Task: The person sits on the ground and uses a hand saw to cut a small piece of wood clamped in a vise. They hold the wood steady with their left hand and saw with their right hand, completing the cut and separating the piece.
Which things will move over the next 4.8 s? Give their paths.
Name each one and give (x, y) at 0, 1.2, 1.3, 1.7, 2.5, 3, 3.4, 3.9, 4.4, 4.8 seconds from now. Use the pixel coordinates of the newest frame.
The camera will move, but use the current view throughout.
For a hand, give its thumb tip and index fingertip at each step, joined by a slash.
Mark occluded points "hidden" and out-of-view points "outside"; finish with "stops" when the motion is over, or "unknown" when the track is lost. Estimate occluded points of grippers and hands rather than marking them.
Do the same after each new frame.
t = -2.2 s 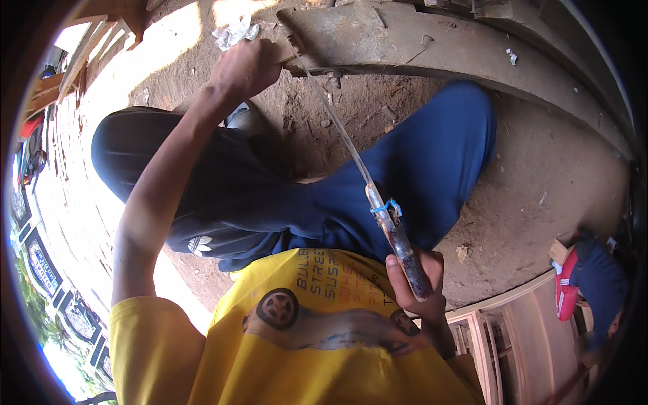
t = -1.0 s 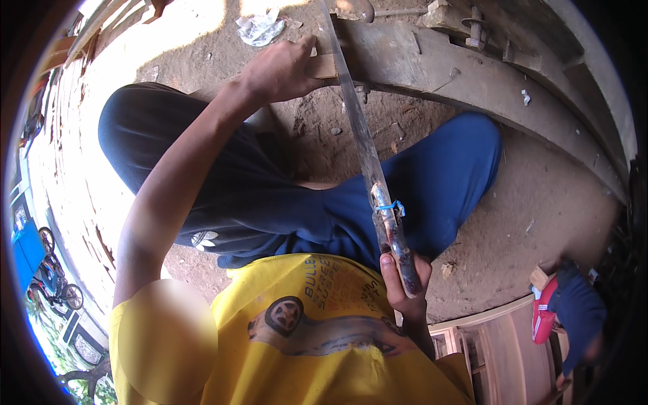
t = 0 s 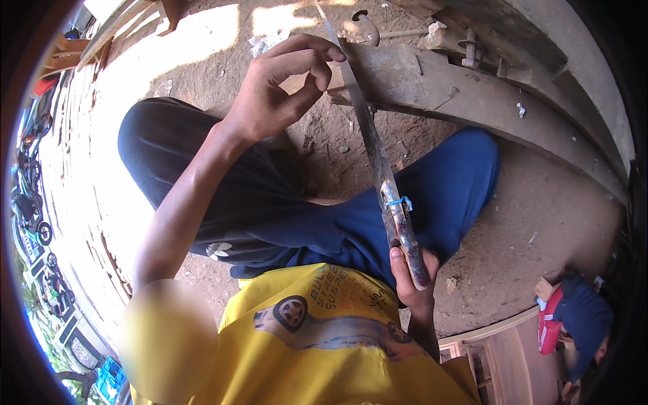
hand saw with blue tie: (378, 160) (512, 72) (540, 66) (547, 70) (330, 86) (350, 93) (373, 104) (368, 117) (372, 148) (379, 156)
short light wooden strip: (289, 96) (255, 47) (256, 44) outside (175, 83) (176, 57) (261, 90) (275, 83) (276, 84) (270, 78)
left hand: (315, 83)/(316, 87) (299, 28)/(289, 28) (299, 25)/(291, 23) outside (216, 74)/(178, 88) (217, 47)/(179, 58) (305, 82)/(277, 74) (291, 76)/(282, 74) stops
right hand: (393, 252)/(395, 256) (455, 266)/(449, 274) (470, 276)/(459, 285) (446, 320)/(436, 319) (372, 253)/(375, 246) (386, 248)/(391, 249) (397, 224)/(399, 231) (386, 227)/(388, 228) (384, 263)/(389, 268) (392, 266)/(390, 261)

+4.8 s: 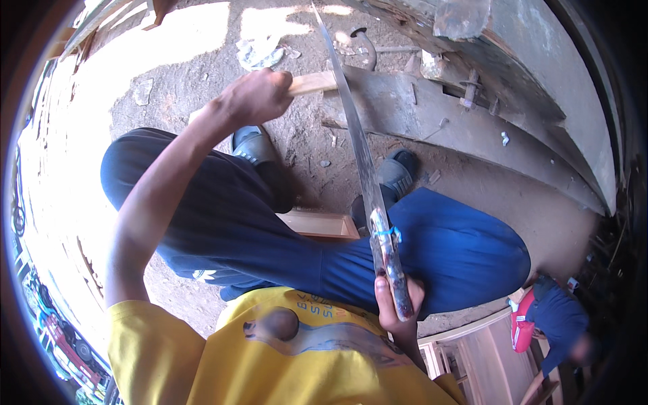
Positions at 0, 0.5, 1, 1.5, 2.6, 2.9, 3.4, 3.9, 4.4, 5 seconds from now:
hand saw with blue tie: (369, 180) (369, 183) (360, 169) (369, 165) (357, 135) (356, 134) (360, 164) (355, 148) (357, 142) (399, 157)
short light wooden strip: (265, 93) (267, 93) (278, 98) (282, 85) (276, 83) (274, 80) (275, 81) (267, 78) (265, 82) (261, 60)
left hand: (285, 91)/(277, 95) (298, 103)/(284, 85) (317, 78)/(285, 104) (324, 77)/(269, 101) (328, 75)/(270, 99) (327, 74)/(285, 92) (324, 72)/(273, 94) (325, 73)/(286, 92) (325, 75)/(269, 91) (314, 54)/(263, 78)
right hand: (378, 279)/(376, 275) (379, 283)/(380, 275) (367, 264)/(370, 271) (377, 257)/(379, 263) (360, 237)/(361, 248) (356, 233)/(359, 245) (359, 247)/(357, 247) (360, 236)/(361, 247) (359, 231)/(363, 246) (392, 259)/(391, 260)

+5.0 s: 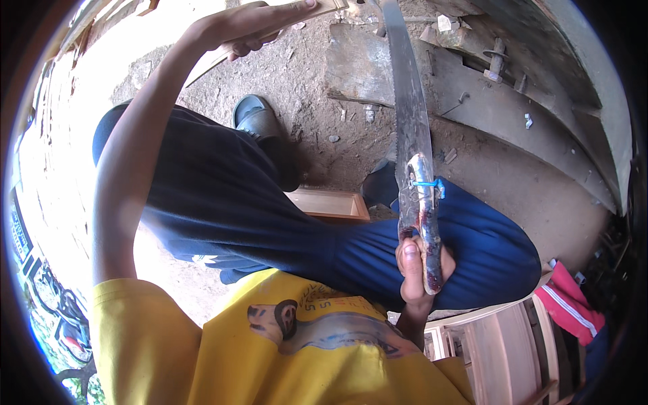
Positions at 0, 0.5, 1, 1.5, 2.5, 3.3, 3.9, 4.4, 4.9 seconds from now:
hand saw with blue tie: (413, 132) (374, 121) (369, 126) (371, 167) (372, 160) (373, 155) (375, 173) (372, 125) (377, 176)
short light wooden strip: (255, 28) (280, 85) (281, 76) (277, 76) (274, 68) (269, 62) (269, 64) (264, 54) (268, 59)
left hand: (314, 18)/(259, 48) (337, 80)/(266, 102) (335, 75)/(268, 100) (333, 70)/(265, 92) (331, 62)/(266, 81) (330, 53)/(264, 79) (327, 49)/(260, 76) (331, 43)/(279, 77) (330, 47)/(263, 73)
right hand: (402, 246)/(401, 247) (381, 230)/(381, 224) (368, 237)/(370, 243) (371, 264)/(373, 275) (368, 256)/(373, 269) (374, 254)/(375, 264) (372, 261)/(374, 269) (375, 238)/(376, 247) (374, 265)/(376, 271)

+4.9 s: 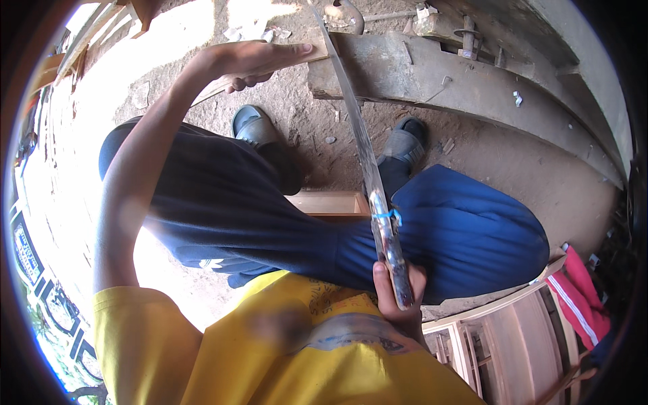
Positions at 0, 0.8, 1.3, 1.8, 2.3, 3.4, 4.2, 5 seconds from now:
hand saw with blue tie: (369, 164) (359, 137) (364, 142) (353, 132) (461, 53) outside outside (245, 18)
short light wooden strip: (255, 66) (253, 61) (245, 49) (257, 37) (211, 45) outside outside (153, 30)
left hand: (311, 47)/(252, 79) (309, 46)/(253, 80) (286, 24)/(260, 44) (281, 24)/(258, 59) (220, 14)/(212, 68) unknown
right hand: (373, 253)/(376, 259) (370, 236)/(373, 246) (371, 237)/(372, 239) (376, 233)/(381, 233) (462, 240)/(462, 235) (414, 48)/(418, 57) (347, 62)/(404, 45) (307, 68)/(329, 68)

